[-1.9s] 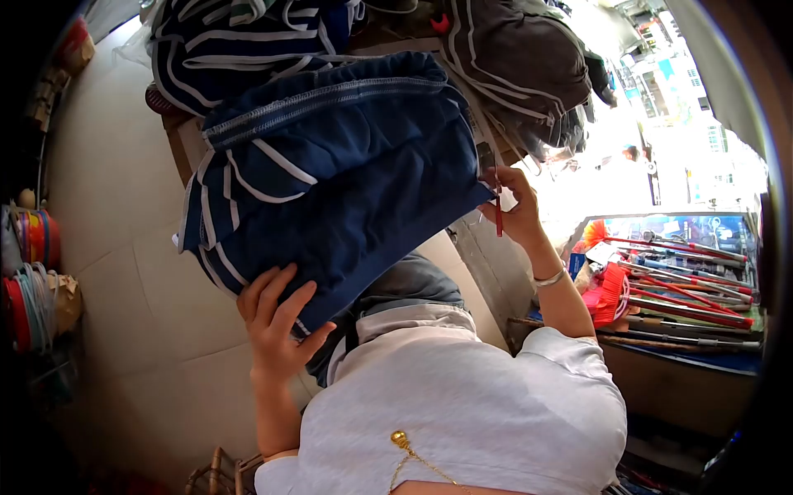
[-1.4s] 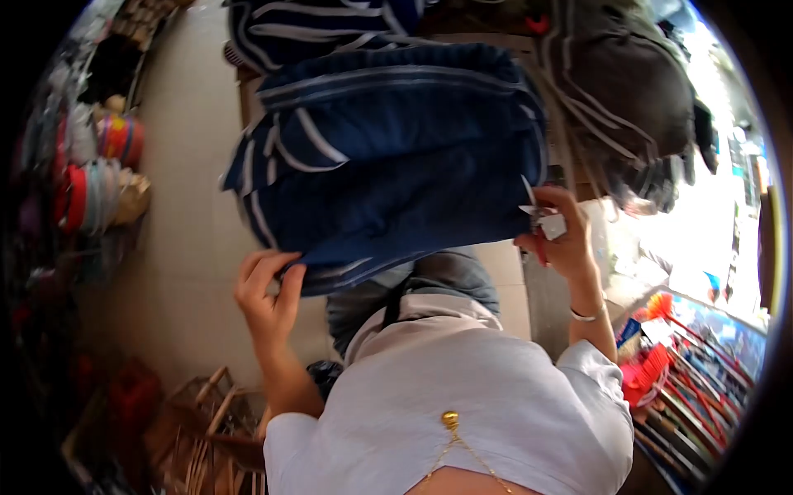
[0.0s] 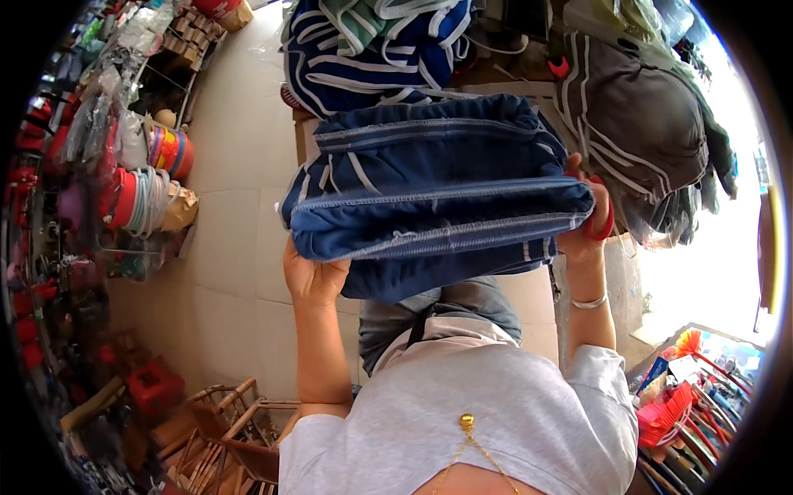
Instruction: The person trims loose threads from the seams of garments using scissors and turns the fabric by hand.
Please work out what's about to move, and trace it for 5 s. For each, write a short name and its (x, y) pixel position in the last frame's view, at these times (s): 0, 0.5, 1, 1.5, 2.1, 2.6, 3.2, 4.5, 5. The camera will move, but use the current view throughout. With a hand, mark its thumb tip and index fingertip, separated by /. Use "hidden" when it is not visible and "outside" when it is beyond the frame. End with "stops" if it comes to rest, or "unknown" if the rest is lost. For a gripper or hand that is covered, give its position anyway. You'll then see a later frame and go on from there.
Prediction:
red-handled scissors: (595, 204) (555, 205) (580, 183) (575, 158) (527, 245) (453, 251) (450, 244) (439, 249) (437, 246)
navy shorts with white stripes: (434, 217) (406, 202) (432, 197) (455, 174) (459, 172) (458, 174) stops
left hand: (289, 219)/(313, 202) (279, 196)/(285, 170) (283, 224)/(291, 190) (342, 194)/(321, 167) (420, 182)/(415, 176) (403, 181)/(402, 184) (403, 189)/(403, 193) (388, 182)/(393, 182) (385, 182)/(391, 183)
right hand: (577, 180)/(568, 151) (527, 207)/(537, 171) (553, 185)/(566, 140) (559, 149)/(570, 127) (542, 278)/(505, 241) (475, 247)/(426, 259) (466, 242)/(425, 250) (451, 244)/(413, 261) (448, 239)/(414, 258)

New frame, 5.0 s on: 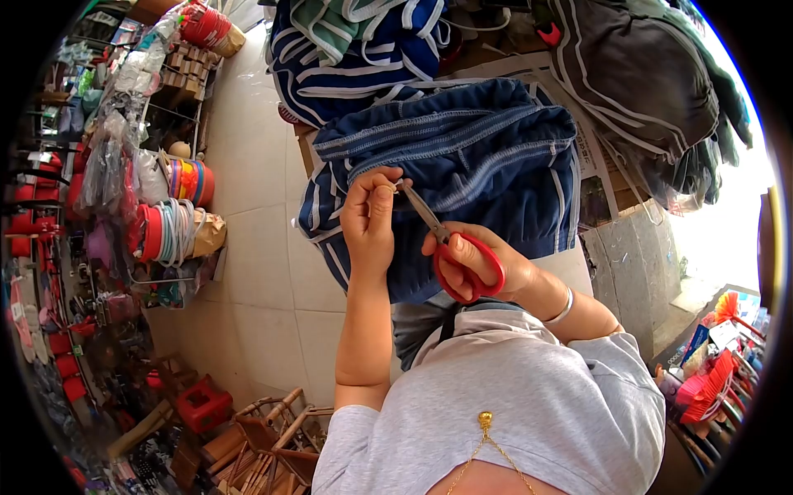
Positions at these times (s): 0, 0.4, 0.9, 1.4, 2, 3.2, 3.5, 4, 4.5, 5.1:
red-handled scissors: (446, 241) (525, 238) (614, 236) (546, 239) (510, 251) (488, 249) (446, 251) (421, 243) (417, 232) (419, 241)
navy shorts with white stripes: (456, 167) (452, 169) (452, 169) (448, 173) (446, 166) (456, 151) stops
left hand: (385, 184)/(392, 184) (429, 246)/(428, 250) (541, 307)/(562, 294) (373, 205)/(375, 199) (369, 190)/(376, 199) (370, 171)/(365, 173) (364, 176)/(359, 180) (360, 183)/(357, 188) (360, 188)/(359, 190) (341, 184)/(347, 183)
right hand: (454, 233)/(426, 256) (562, 248)/(506, 246) (647, 257)/(593, 228) (578, 265)/(524, 245) (534, 272)/(491, 262) (517, 270)/(472, 265) (461, 262)/(426, 266) (432, 233)/(403, 263) (423, 217)/(399, 248) (437, 223)/(401, 261)

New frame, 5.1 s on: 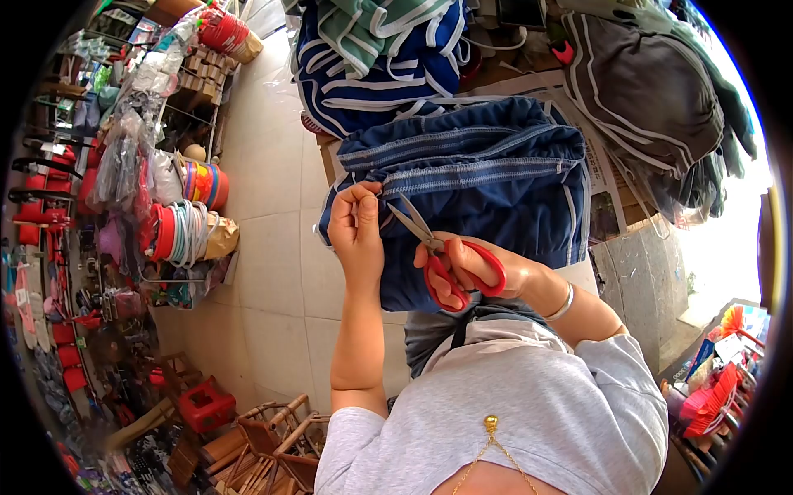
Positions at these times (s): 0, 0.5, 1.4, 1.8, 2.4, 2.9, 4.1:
red-handled scissors: (440, 250) (426, 246) (676, 256) (642, 243) (587, 259) (574, 256) (613, 178)
navy shorts with white stripes: (465, 223) (465, 223) (465, 223) (465, 223) (501, 246) (468, 254) (457, 252)
left hand: (366, 193)/(371, 193) (369, 196)/(372, 195) (577, 325)/(587, 320) (551, 317)/(572, 310) (431, 309)/(425, 282) (441, 305)/(443, 282) (318, 254)/(334, 244)
right hand: (459, 233)/(421, 269) (432, 235)/(408, 264) (700, 282)/(652, 252) (633, 269)/(626, 226) (565, 273)/(585, 233) (566, 260)/(570, 235) (596, 190)/(592, 157)

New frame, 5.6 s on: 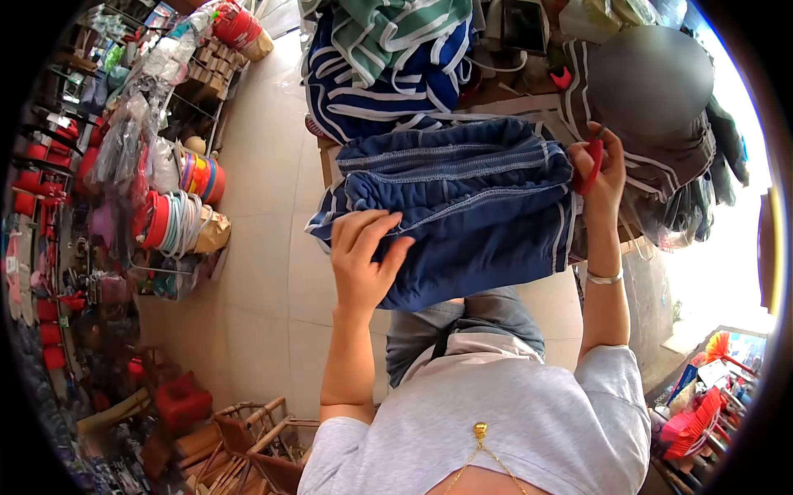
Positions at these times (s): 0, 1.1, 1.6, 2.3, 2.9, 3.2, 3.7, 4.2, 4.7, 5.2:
red-handled scissors: (591, 161) (444, 272) (423, 260) (444, 250) (457, 255) (456, 255) (429, 266) (411, 255) (427, 268) (482, 262)
navy shorts with white stripes: (452, 217) (455, 206) (453, 207) (451, 202) (453, 200) (453, 201) (449, 203) (445, 204) (447, 205) (452, 201)
left hand: (404, 234)/(394, 217) (373, 207)/(373, 206) (371, 204)/(371, 202) (364, 206)/(364, 203) (393, 218)/(382, 207) (384, 209)/(382, 203) (369, 212)/(367, 208) (368, 215)/(365, 211) (369, 218)/(367, 214) (405, 208)/(399, 199)
right hand: (576, 147)/(588, 126) (469, 285)/(418, 273) (439, 255)/(398, 267) (465, 249)/(422, 259) (480, 240)/(430, 264) (478, 242)/(432, 263) (438, 254)/(413, 281) (413, 245)/(395, 267) (435, 275)/(411, 279) (502, 270)/(463, 272)

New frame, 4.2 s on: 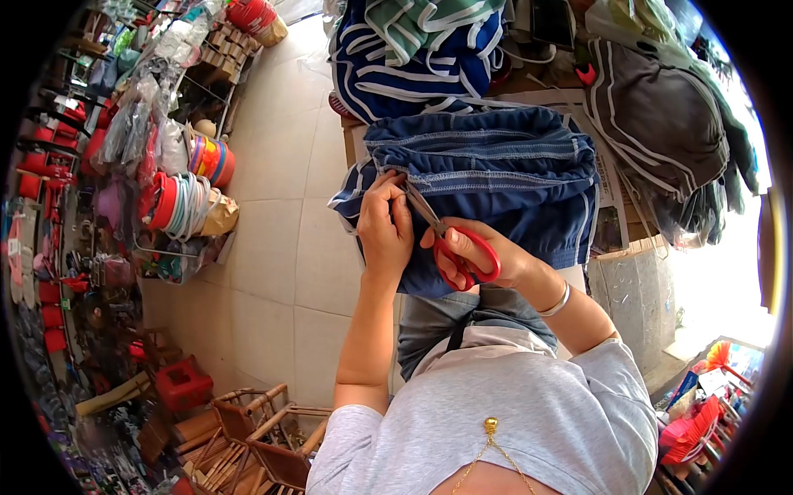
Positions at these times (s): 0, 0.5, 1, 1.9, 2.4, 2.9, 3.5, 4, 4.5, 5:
red-handled scissors: (445, 235) (462, 249) (517, 245) (511, 245) (467, 238) (459, 231) (492, 245) (493, 245) (488, 244) (482, 243)
left hand: (397, 194)/(395, 189) (399, 197)/(397, 192) (437, 188)/(432, 178) (421, 178)/(420, 178) (418, 184)/(417, 184) (417, 186)/(416, 186) (419, 183)/(417, 182) (433, 180)/(428, 181) (446, 186)/(439, 181) (416, 178)/(415, 180)
right hand: (449, 225)/(426, 248) (472, 256)/(442, 261) (538, 254)/(495, 256) (530, 251)/(490, 257) (475, 225)/(442, 249) (465, 219)/(439, 241) (515, 243)/(469, 256) (514, 240)/(471, 255) (510, 238)/(468, 255) (499, 236)/(456, 254)

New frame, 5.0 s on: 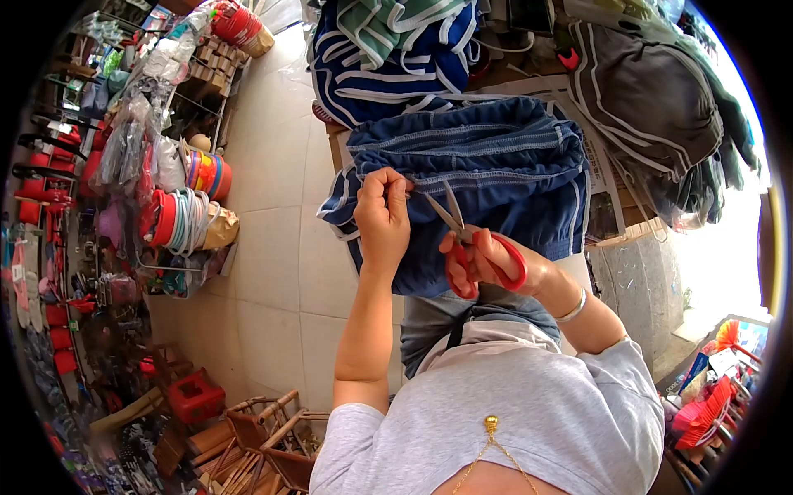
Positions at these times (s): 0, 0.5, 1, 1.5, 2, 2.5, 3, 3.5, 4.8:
red-handled scissors: (467, 240) (446, 229) (463, 232) (470, 234) (452, 235) (452, 232) (446, 230) (446, 227) (707, 286)
navy shorts with white stripes: (467, 179) (465, 178) (464, 179) (464, 180) (465, 181) (462, 181) (462, 181) (461, 181) (578, 202)
left hand: (399, 179)/(399, 181) (394, 184)/(395, 185) (401, 189)/(398, 187) (413, 187)/(411, 184) (399, 191)/(398, 189) (407, 190)/(401, 179) (400, 192)/(399, 189) (398, 194)/(397, 191) (587, 307)/(590, 301)
right hand: (482, 232)/(443, 252) (453, 216)/(428, 239) (479, 217)/(441, 247) (485, 220)/(448, 248) (455, 220)/(435, 250) (457, 217)/(437, 246) (451, 214)/(432, 243) (447, 213)/(431, 239) (720, 310)/(695, 267)

